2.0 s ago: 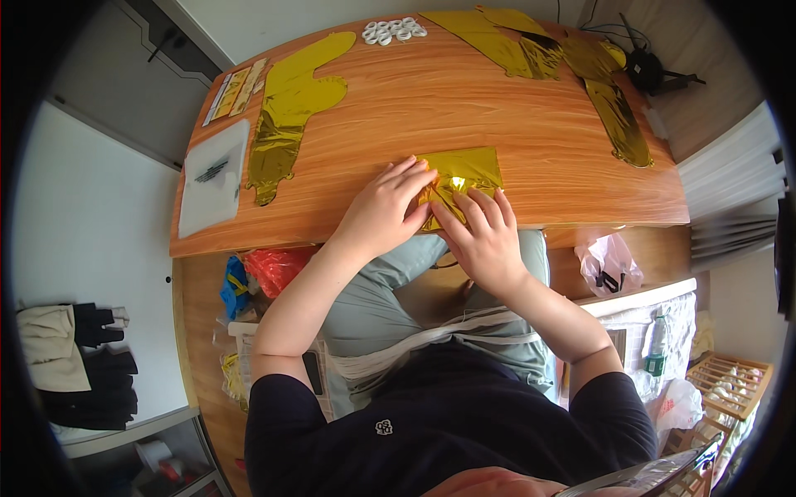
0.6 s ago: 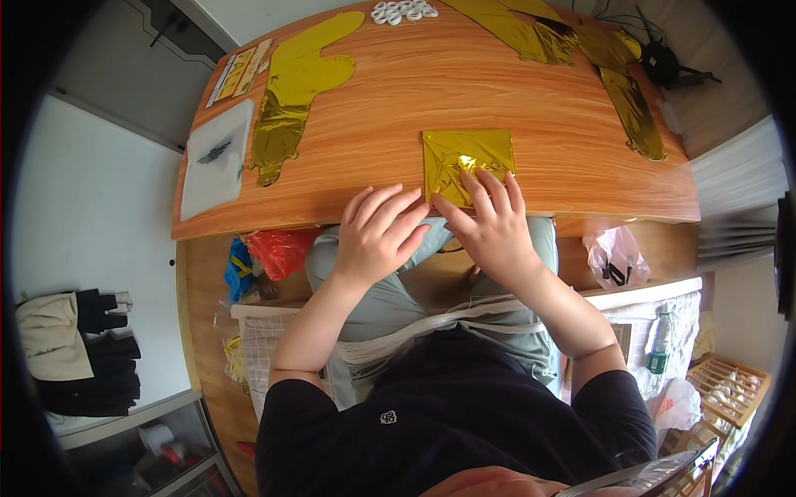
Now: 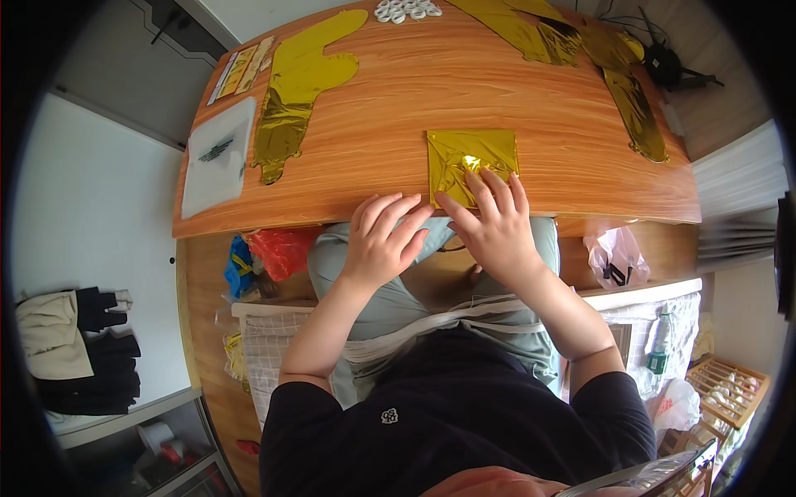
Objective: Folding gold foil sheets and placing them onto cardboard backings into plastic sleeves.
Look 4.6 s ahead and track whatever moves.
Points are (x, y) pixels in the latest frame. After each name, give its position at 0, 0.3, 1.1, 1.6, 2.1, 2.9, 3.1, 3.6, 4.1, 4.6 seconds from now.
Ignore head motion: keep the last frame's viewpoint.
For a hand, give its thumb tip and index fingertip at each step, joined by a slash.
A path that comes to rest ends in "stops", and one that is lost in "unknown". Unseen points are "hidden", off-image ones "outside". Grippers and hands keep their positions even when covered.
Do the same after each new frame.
folded gold foil sheet: (473, 168) (474, 168) (479, 167) (474, 175) (477, 174) (556, 167) (552, 166) (537, 165) (547, 163) (549, 166)
cardboard backing card: (240, 68) (240, 68) (240, 68) (240, 68) (247, 60) (412, 123) (431, 150) (460, 168) stops
left hand: (422, 231)/(426, 211) (425, 232)/(425, 203) (270, 86)/(267, 83) (265, 68)/(248, 64) (269, 66)/(264, 62) (355, 105)/(348, 94) (385, 139)/(363, 114) (634, 154)/(631, 139) (551, 72)/(551, 67) (407, 24)/(405, 12)
right hand: (455, 220)/(441, 193) (457, 220)/(442, 194) (469, 219)/(452, 197) (466, 227)/(445, 205) (470, 226)/(447, 202) (528, 214)/(528, 186) (524, 210)/(522, 183) (515, 209)/(512, 179) (519, 213)/(517, 185) (520, 214)/(524, 186)

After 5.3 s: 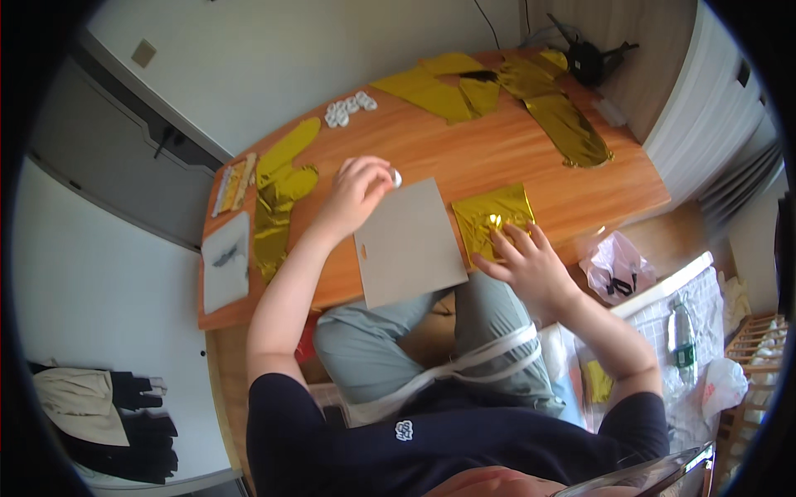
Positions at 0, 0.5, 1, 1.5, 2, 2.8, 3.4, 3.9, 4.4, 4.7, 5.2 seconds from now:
folded gold foil sheet: (495, 224) (486, 220) (421, 227) (416, 231) (413, 242) (405, 233) (403, 237) (412, 237) (416, 226) stops
small white ribbon roll: (394, 178) (403, 243) hidden hidden hidden hidden hidden hidden hidden hidden hidden
left hand: (386, 182)/(382, 177) (382, 269)/(377, 253) (365, 246)/(354, 230) (407, 254)/(394, 214) (412, 258)/(400, 218) (395, 273)/(410, 233) (388, 282)/(408, 247) (421, 233)/(404, 186) (433, 249)/(421, 191) unknown
right hand: (508, 271)/(474, 253) (523, 240)/(495, 221) (441, 207)/(434, 191) (434, 217)/(431, 188) (421, 244)/(415, 206) (418, 260)/(411, 199) (418, 275)/(412, 203) (419, 272)/(408, 198) (584, 461)/(591, 434) outside/(639, 493) outside/(597, 488)

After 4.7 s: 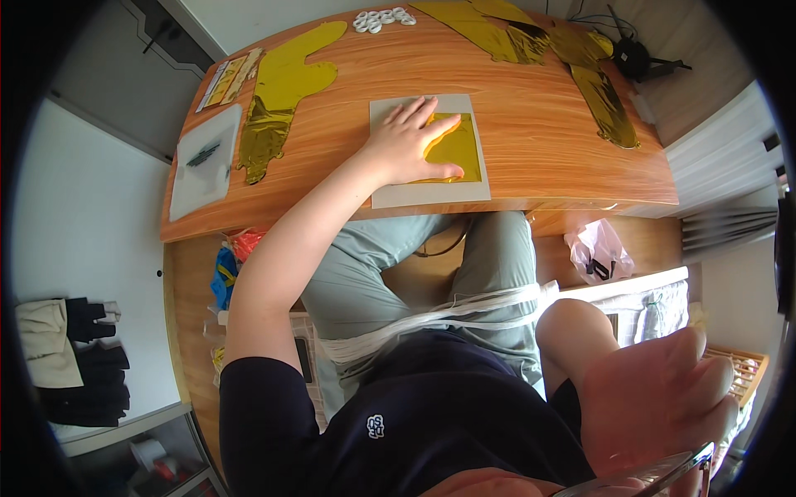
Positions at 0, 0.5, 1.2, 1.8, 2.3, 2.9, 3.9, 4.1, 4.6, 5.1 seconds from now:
folded gold foil sheet: (443, 149) (443, 150) (442, 151) (431, 153) stops
right hand: (651, 492)/(699, 434) (664, 460)/(669, 431) (566, 248)/(552, 252) (418, 148)/(432, 105) (412, 166)/(434, 115) (408, 189)/(435, 117) (407, 207)/(436, 123) (416, 173)/(436, 121) (412, 192)/(434, 119) (409, 196)/(436, 119)

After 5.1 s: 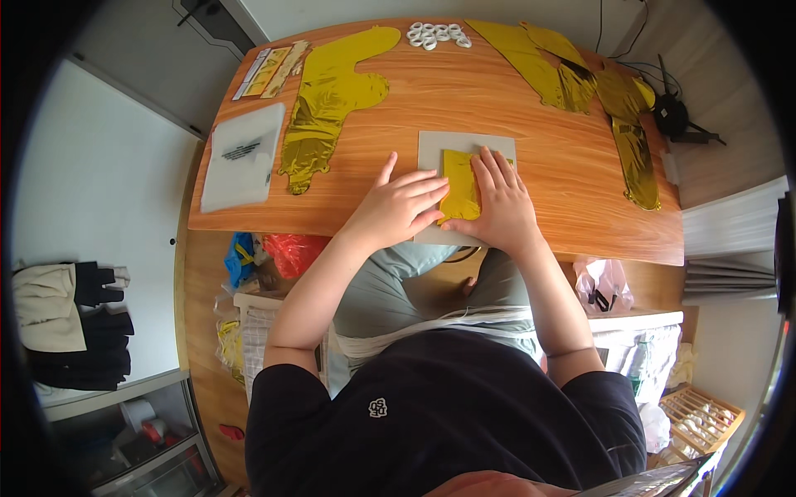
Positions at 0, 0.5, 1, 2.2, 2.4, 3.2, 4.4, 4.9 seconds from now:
folded gold foil sheet: (470, 188) (469, 186) (470, 184) (473, 192) (482, 197) (499, 179) (490, 175) (490, 174)
cardboard backing card: (465, 188) (465, 188) (465, 188) (465, 188) (465, 188) (496, 182) (486, 177) (487, 177)
clear plastic sleeve with printed warning: (243, 153) (243, 153) (244, 154) (362, 161) (365, 159) (381, 193) (378, 187) (385, 185)
left hand: (438, 214)/(445, 188) (375, 178)/(376, 152) (248, 178)/(232, 174) (378, 197)/(364, 184) (402, 219)/(407, 197) (446, 222)/(445, 178) (434, 193)/(422, 158) (440, 175)/(419, 142)
right hand: (443, 227)/(479, 156) (449, 223)/(480, 155) (451, 219)/(481, 153) (450, 228)/(484, 162) (457, 233)/(495, 167) (469, 200)/(520, 155) (463, 191)/(509, 149) (464, 190)/(509, 149)

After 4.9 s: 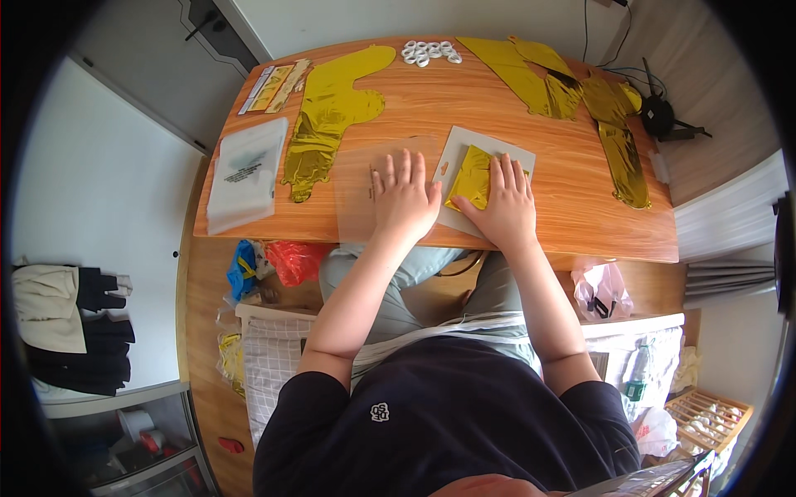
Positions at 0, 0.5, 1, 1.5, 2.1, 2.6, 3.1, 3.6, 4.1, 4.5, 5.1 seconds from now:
folded gold foil sheet: (483, 181) (482, 191) (481, 193) (459, 187) (443, 185) (444, 187) (437, 185) (430, 193) (414, 191) (417, 202) (424, 235)
cardboard backing card: (479, 184) (479, 191) (479, 194) (457, 191) (443, 187) (440, 188) (427, 185) (426, 191) (410, 190) (413, 202) (426, 233)
clear plastic sleeve with printed warning: (383, 195) (392, 187) (396, 181) (392, 182) (395, 181) (402, 183) (400, 182) (406, 186) (409, 190) (412, 202) (426, 234)
left hand: (435, 184)/(415, 154) (441, 179)/(428, 152) (443, 182)/(437, 153) (440, 181)/(432, 153) (435, 197)/(427, 152) (442, 201)/(433, 157) (440, 193)/(432, 152) (437, 206)/(434, 160) (437, 210)/(436, 162) (444, 238)/(453, 181) (428, 347)/(415, 345)
right hand: (458, 198)/(500, 157) (459, 210)/(497, 164) (458, 213)/(493, 163) (438, 211)/(469, 159) (421, 203)/(454, 155) (444, 192)/(464, 151) (445, 189)/(460, 157) (460, 225)/(469, 178) (435, 224)/(448, 176) (454, 233)/(459, 195) (458, 280)/(458, 242)

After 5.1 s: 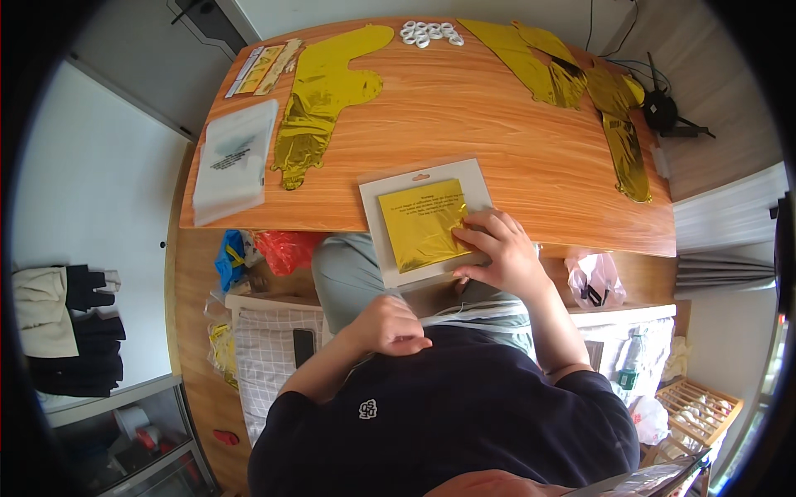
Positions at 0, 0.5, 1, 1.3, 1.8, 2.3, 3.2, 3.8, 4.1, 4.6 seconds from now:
folded gold foil sheet: (427, 225) (430, 227) (434, 223) (436, 239) (442, 260) (459, 258) (477, 223) (471, 212) (465, 200) (469, 199)
cardboard backing card: (429, 222) (434, 226) (437, 219) (439, 238) (445, 262) (466, 263) (481, 219) (473, 213) (466, 200) (470, 200)
clear plastic sleeve with printed warning: (429, 224) (434, 229) (438, 222) (438, 240) (443, 264) (463, 265) (482, 223) (473, 218) (467, 205) (470, 204)
left hand: (429, 340)/(415, 338) (421, 275)/(429, 256) (427, 272)/(437, 263) (416, 277)/(427, 270) (407, 292)/(419, 286) (409, 279)/(419, 279) (431, 312)/(442, 311) (490, 244)/(508, 207) (489, 226)/(496, 184) (496, 226)/(498, 183)
right hand: (460, 271)/(460, 232) (456, 279)/(461, 240) (452, 276)/(463, 241) (491, 253)/(495, 222) (496, 228)/(490, 227) (513, 233)/(505, 233) (656, 164)/(656, 166) (658, 162)/(660, 167) (604, 211)/(602, 212) (553, 240)/(558, 238)

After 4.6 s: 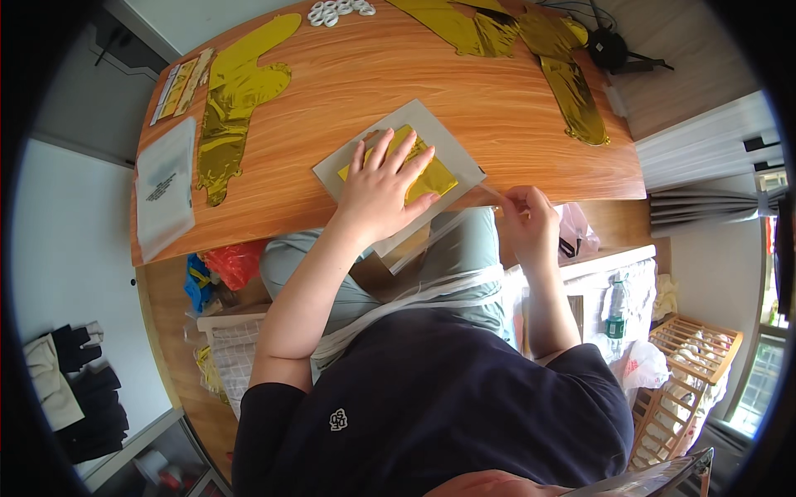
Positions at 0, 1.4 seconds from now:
thin translucent straw: (495, 194) (455, 183)
left hand: (434, 197)/(429, 150) (436, 213)/(429, 147)
right hand: (502, 201)/(507, 197) (465, 189)/(463, 176)

